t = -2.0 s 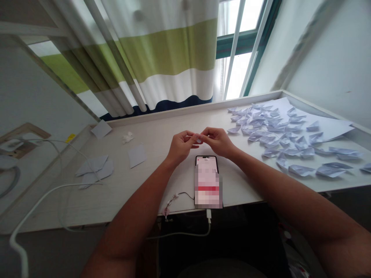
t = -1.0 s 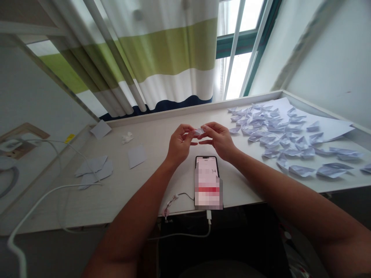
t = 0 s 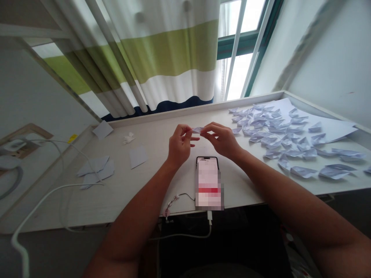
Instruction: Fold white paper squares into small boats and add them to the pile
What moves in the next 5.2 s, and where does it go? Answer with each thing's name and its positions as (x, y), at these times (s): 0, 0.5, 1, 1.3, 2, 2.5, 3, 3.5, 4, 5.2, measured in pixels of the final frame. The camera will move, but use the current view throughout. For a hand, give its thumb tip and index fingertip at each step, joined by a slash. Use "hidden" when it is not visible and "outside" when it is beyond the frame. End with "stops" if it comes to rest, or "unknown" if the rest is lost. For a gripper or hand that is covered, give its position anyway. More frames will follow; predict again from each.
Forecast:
small white paper boat: (197, 130) (197, 133) (203, 133) (202, 133) (200, 138) (197, 140) (203, 136) (202, 138) (201, 142) (201, 144)
left hand: (196, 129)/(191, 131) (201, 136)/(197, 138) (203, 135)/(198, 131) (204, 135)/(199, 133) (205, 138)/(197, 138) (206, 138)/(202, 143) (205, 136)/(206, 136) (202, 139)/(203, 139) (202, 141)/(203, 145) (202, 144)/(201, 144)
right hand: (201, 133)/(200, 136) (199, 135)/(198, 139) (200, 136)/(204, 131) (200, 135)/(202, 131) (199, 135)/(205, 134) (198, 136)/(202, 131) (200, 131)/(200, 130) (199, 138)/(196, 132) (201, 142)/(196, 138) (200, 144)/(197, 143)

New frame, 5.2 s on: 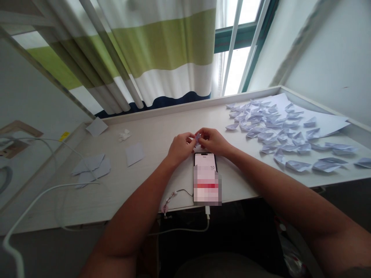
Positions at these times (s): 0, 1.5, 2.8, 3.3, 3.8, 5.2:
small white paper boat: (198, 141) (234, 127) hidden hidden hidden hidden
white paper square: (134, 154) (134, 154) (129, 158) (140, 149) (204, 133) (199, 136)
left hand: (199, 140)/(198, 140) (234, 124)/(233, 128) (110, 177)/(116, 172) (128, 155)/(125, 145) (203, 123)/(200, 131) (198, 133)/(193, 122)
right hand: (197, 140)/(195, 139) (241, 127)/(237, 129) (130, 166)/(134, 166) (131, 138)/(133, 142) (201, 115)/(202, 120) (199, 133)/(201, 134)

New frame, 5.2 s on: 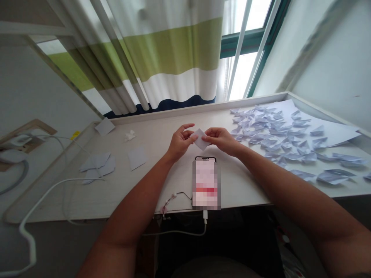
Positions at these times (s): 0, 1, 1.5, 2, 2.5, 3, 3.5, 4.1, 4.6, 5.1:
white paper square: (201, 140) (202, 137) (200, 138) (202, 139) (201, 141) (201, 141) (200, 140) (198, 136) (197, 136) (200, 133)
left hand: (200, 137)/(196, 126) (200, 133)/(198, 139) (198, 130)/(197, 138) (201, 132)/(199, 139) (203, 136)/(199, 140) (202, 136)/(198, 139) (200, 134)/(196, 137) (198, 132)/(195, 135) (196, 131)/(194, 135) (195, 124)/(198, 132)
right hand: (201, 137)/(203, 138) (205, 130)/(202, 136) (202, 131)/(199, 127) (200, 136)/(200, 130) (201, 135)/(200, 133) (202, 131)/(202, 137) (201, 133)/(204, 141) (199, 136)/(202, 143) (198, 136)/(206, 146) (202, 129)/(209, 141)

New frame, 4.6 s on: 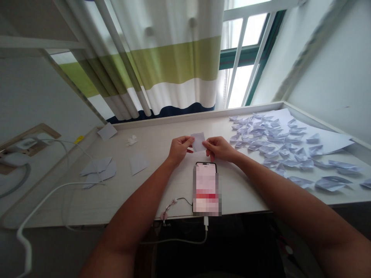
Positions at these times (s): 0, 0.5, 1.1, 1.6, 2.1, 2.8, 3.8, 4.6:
left hand: (197, 137)/(195, 141) (196, 131)/(198, 138) (195, 130)/(203, 138) (202, 138)/(200, 142) (198, 135)/(195, 144) (202, 142)/(197, 140) (202, 144)/(199, 142) (202, 143)/(200, 146)
right hand: (199, 142)/(206, 152) (203, 136)/(209, 147) (202, 139)/(204, 148) (201, 140)/(204, 148) (199, 143)/(208, 152) (201, 142)/(203, 141) (201, 144)/(200, 143) (200, 143)/(202, 148)

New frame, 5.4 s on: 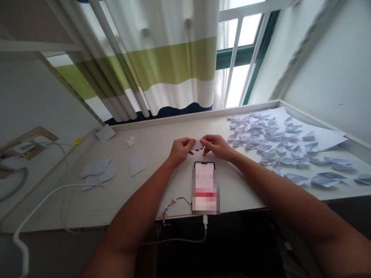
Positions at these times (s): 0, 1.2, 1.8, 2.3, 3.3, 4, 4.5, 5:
left hand: (199, 139)/(198, 144) (199, 139)/(201, 145) (202, 142)/(200, 140) (204, 145)/(201, 144) (201, 141)/(199, 142) (198, 137)/(195, 139) (202, 143)/(200, 142) (204, 146)/(201, 138)
right hand: (199, 141)/(201, 147) (198, 144)/(199, 142) (201, 141)/(200, 140) (199, 141)/(200, 143) (197, 144)/(200, 147) (197, 142)/(195, 142) (196, 145)/(198, 142) (199, 141)/(201, 142)

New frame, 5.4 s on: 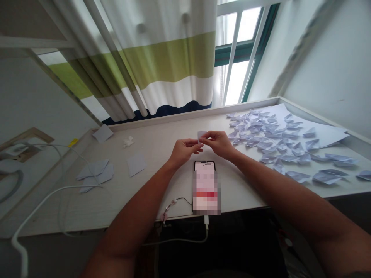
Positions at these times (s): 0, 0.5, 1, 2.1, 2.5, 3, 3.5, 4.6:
left hand: (206, 145)/(203, 143) (206, 143)/(203, 144) (207, 147)/(203, 153) (206, 144)/(207, 148) (209, 148)/(206, 152) (204, 142)/(204, 149) (195, 141)/(193, 148) (199, 137)/(198, 142)
right hand: (197, 139)/(200, 141) (197, 139)/(201, 140) (196, 141)/(200, 141) (198, 139)/(200, 141) (196, 141)/(199, 140) (199, 138)/(199, 132) (196, 147)/(193, 141) (196, 139)/(204, 148)

